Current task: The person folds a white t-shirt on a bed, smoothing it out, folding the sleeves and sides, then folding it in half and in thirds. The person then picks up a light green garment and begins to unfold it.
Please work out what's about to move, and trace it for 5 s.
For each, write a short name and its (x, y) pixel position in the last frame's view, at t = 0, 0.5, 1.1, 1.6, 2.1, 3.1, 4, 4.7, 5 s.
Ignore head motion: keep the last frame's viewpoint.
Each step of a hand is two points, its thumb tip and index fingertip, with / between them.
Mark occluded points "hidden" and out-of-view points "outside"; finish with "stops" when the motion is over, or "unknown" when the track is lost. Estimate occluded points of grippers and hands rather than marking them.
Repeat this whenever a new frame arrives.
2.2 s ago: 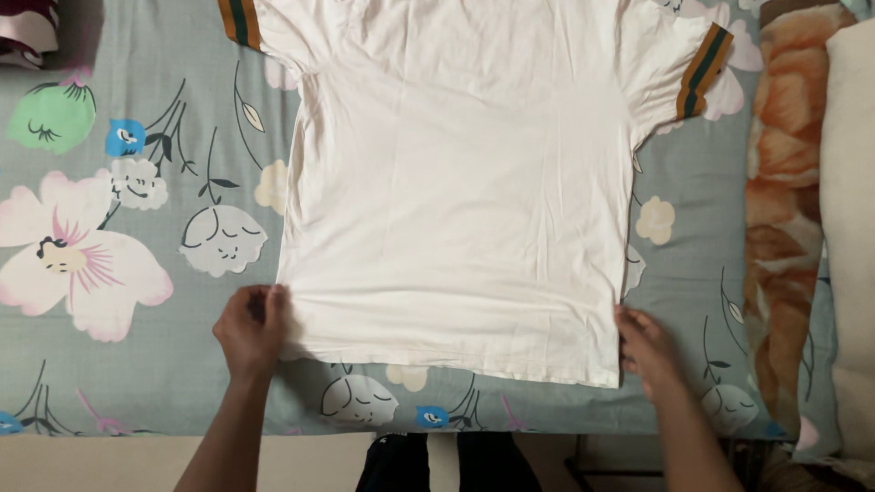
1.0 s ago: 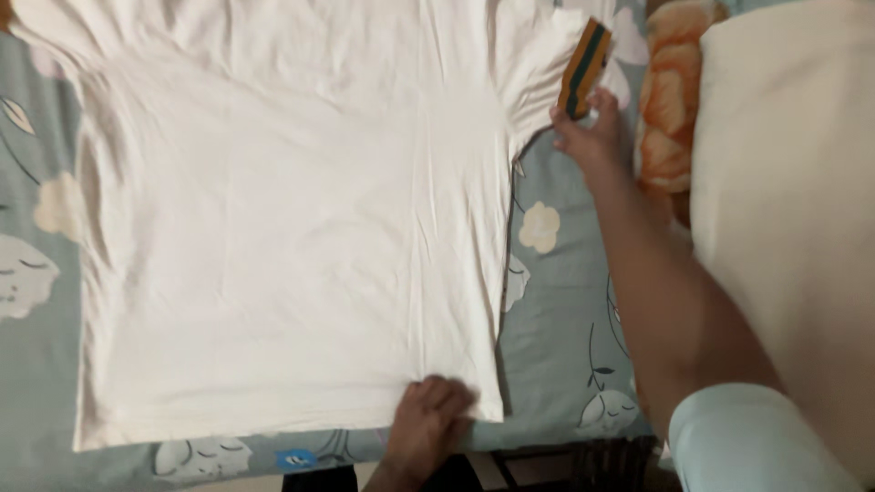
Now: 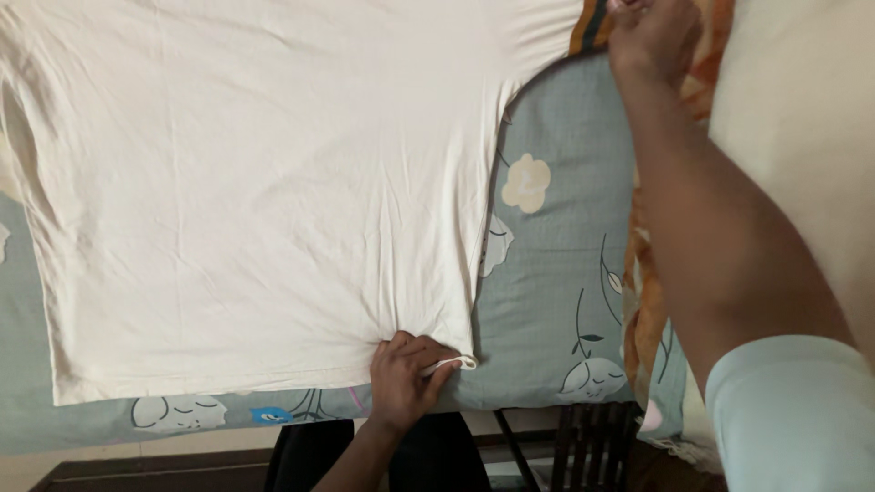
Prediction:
white t-shirt with striped cuffs: (260, 123) (282, 113) (280, 140) (281, 144) (304, 152) stops
left hand: (457, 364)/(455, 360) (458, 381)/(449, 372) (441, 414)/(456, 393) (458, 438)/(457, 398) (466, 378)/(466, 385) (392, 449)/(384, 446) outside outside outside
right hand: (613, 4)/(628, 14) (597, 65)/(624, 44) (498, 342)/(500, 294) (545, 261)/(533, 237) (580, 49)/(596, 40) (563, 295)/(555, 282) (437, 436)/(435, 414) (297, 417)/(305, 394) (175, 404)/(192, 384)

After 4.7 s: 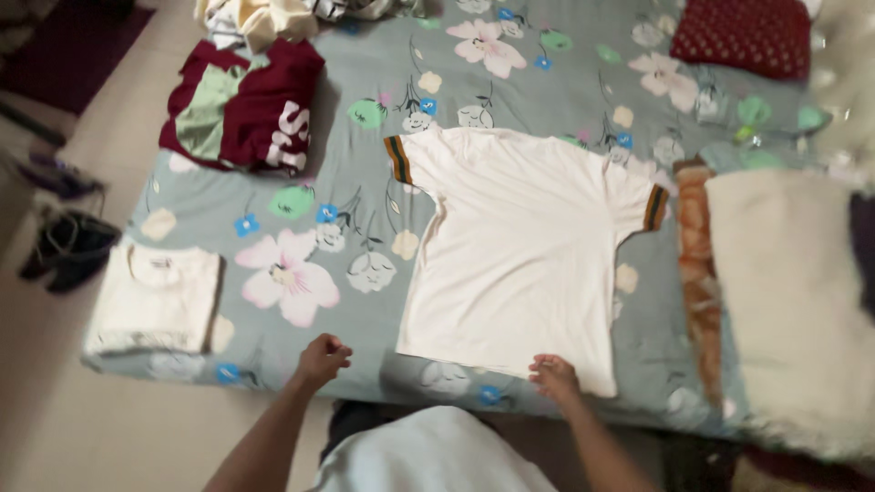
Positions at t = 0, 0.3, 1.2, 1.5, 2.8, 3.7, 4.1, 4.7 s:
white t-shirt with striped cuffs: (517, 249) (517, 249) (514, 232) (501, 222) (527, 223) (533, 247) stops
left hand: (347, 349)/(341, 348) (320, 299)/(316, 298) (457, 134)/(453, 126) (444, 121)/(441, 118) (458, 106)/(461, 113) (406, 272)/(415, 267) (372, 301)/(371, 296) (399, 353)/(393, 349)
right hand: (533, 359)/(532, 352) (471, 347)/(475, 341) (404, 324)/(419, 315) (394, 328)/(404, 317) (471, 347)/(476, 352) (472, 350)/(491, 357) (459, 433)/(466, 427) (543, 489)/(545, 480)

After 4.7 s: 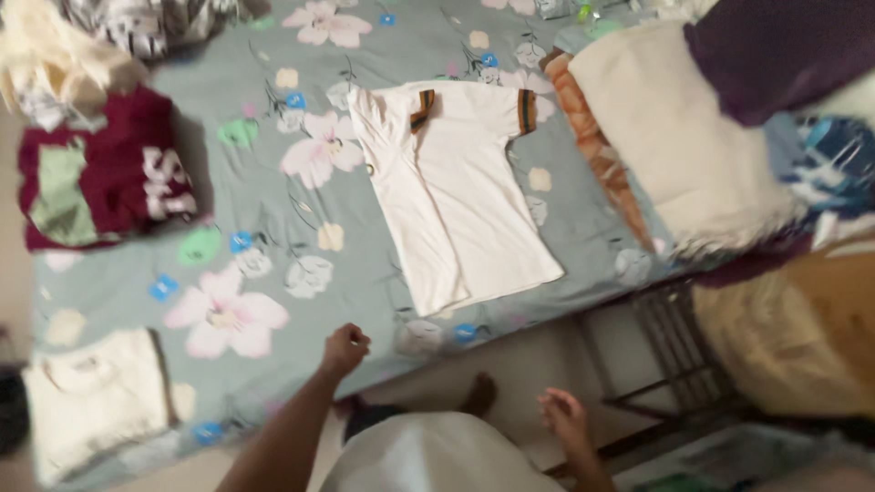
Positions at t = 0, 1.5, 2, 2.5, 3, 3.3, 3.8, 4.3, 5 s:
white t-shirt with striped cuffs: (455, 191) (446, 180) (448, 179) (449, 188) (450, 189) (450, 189) (444, 170) stops
left hand: (371, 336)/(365, 335) (435, 305)/(429, 287) (429, 301)/(432, 285) (424, 323)/(426, 316) (393, 250)/(393, 254) (383, 189)/(378, 190) (355, 102)/(352, 112) (348, 101)/(345, 106) (372, 95)/(355, 85)
right hand: (545, 388)/(544, 381) (467, 288)/(470, 283) (462, 286)/(464, 287) (482, 311)/(481, 308) (518, 232)/(515, 232) (481, 163)/(479, 162) (422, 95)/(425, 86) (417, 104)/(436, 104) (430, 110)/(437, 114)

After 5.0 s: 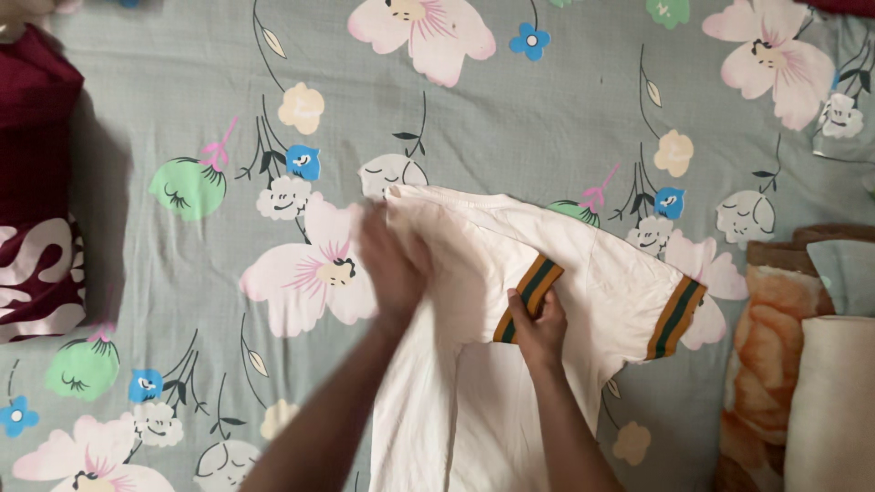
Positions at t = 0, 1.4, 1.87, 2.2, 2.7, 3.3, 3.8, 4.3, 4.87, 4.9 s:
white t-shirt with striped cuffs: (489, 383) (484, 368) (485, 355) (479, 358) (480, 357) (469, 361) (469, 361) (470, 387) (464, 424) (465, 423)
left hand: (426, 237)/(402, 208) (408, 233)/(381, 214) (384, 186)/(389, 177) (382, 195)/(389, 178) (385, 184)/(375, 175) (354, 359)/(341, 321) (368, 358)/(344, 320) (349, 457)/(343, 437) outside outside
right hand: (515, 289)/(525, 291) (455, 276)/(494, 223) (502, 194)/(515, 185) (533, 201)/(557, 196) (567, 200)/(579, 199) (476, 377)/(496, 343) (471, 375)/(491, 343) (438, 419)/(453, 391) outside/(388, 466) outside/(389, 468)

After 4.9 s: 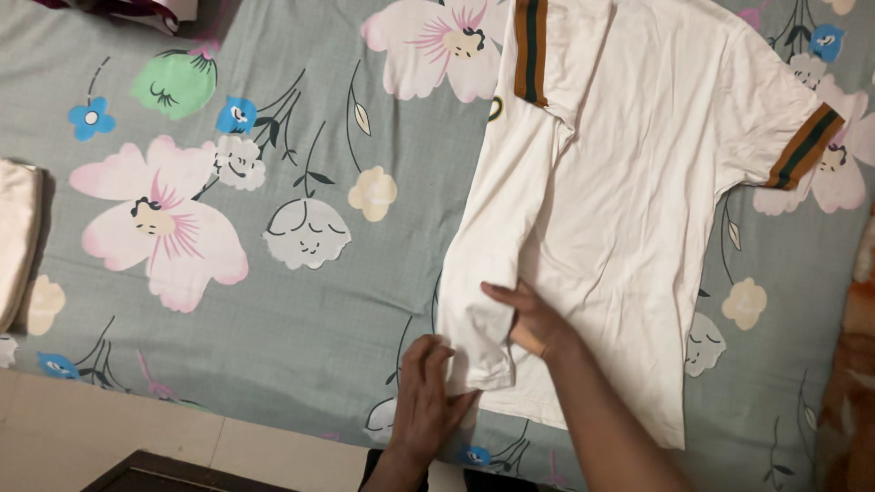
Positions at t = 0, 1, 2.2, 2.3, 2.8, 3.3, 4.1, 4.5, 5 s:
white t-shirt with striped cuffs: (593, 198) (597, 207) (591, 197) (590, 198) (584, 204) (587, 202) (590, 196) (595, 191) (576, 201)
left hand: (473, 393)/(450, 345) (463, 333)/(454, 321) (463, 343)/(447, 337) (451, 349)/(440, 346) (448, 389)/(435, 360) (446, 385)/(435, 362) (443, 358)/(436, 359) (448, 382)/(438, 376) (443, 382)/(427, 383)
right hand: (486, 286)/(477, 270) (499, 349)/(527, 336) (491, 367)/(508, 376) (492, 374)/(512, 385) (553, 146)/(561, 145) (550, 185)/(566, 160) (494, 370)/(497, 365) (552, 387)/(560, 381) (655, 425)/(654, 432)

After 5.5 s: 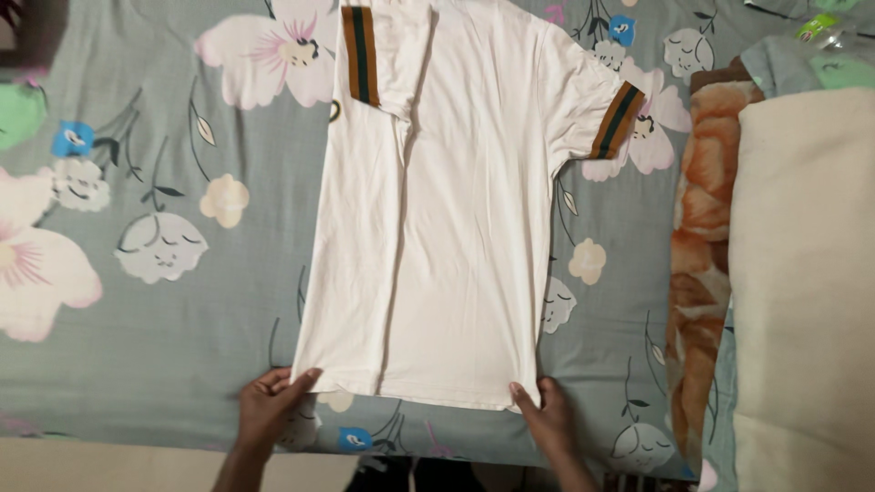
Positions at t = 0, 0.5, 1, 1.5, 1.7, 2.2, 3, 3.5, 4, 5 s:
white t-shirt with striped cuffs: (437, 191) (435, 194) (438, 198) (430, 206) (432, 205) (438, 204) (410, 187) (405, 197) (405, 197) (405, 167)
left hand: (313, 375)/(310, 375) (299, 399)/(290, 389) (528, 426)/(521, 392) (521, 413)/(518, 392) (525, 413)/(524, 394) (515, 398)/(506, 390) (367, 391)/(368, 389) (371, 460)/(367, 457) outside (312, 378)/(309, 370)
right hand: (516, 388)/(530, 388) (515, 386)/(531, 386) (628, 156)/(615, 161) (618, 110)/(622, 110) (629, 83)/(636, 78) (627, 71)/(646, 68) (504, 227)/(503, 188) (564, 329)/(555, 321) (481, 428)/(486, 402) (440, 383)/(443, 388)

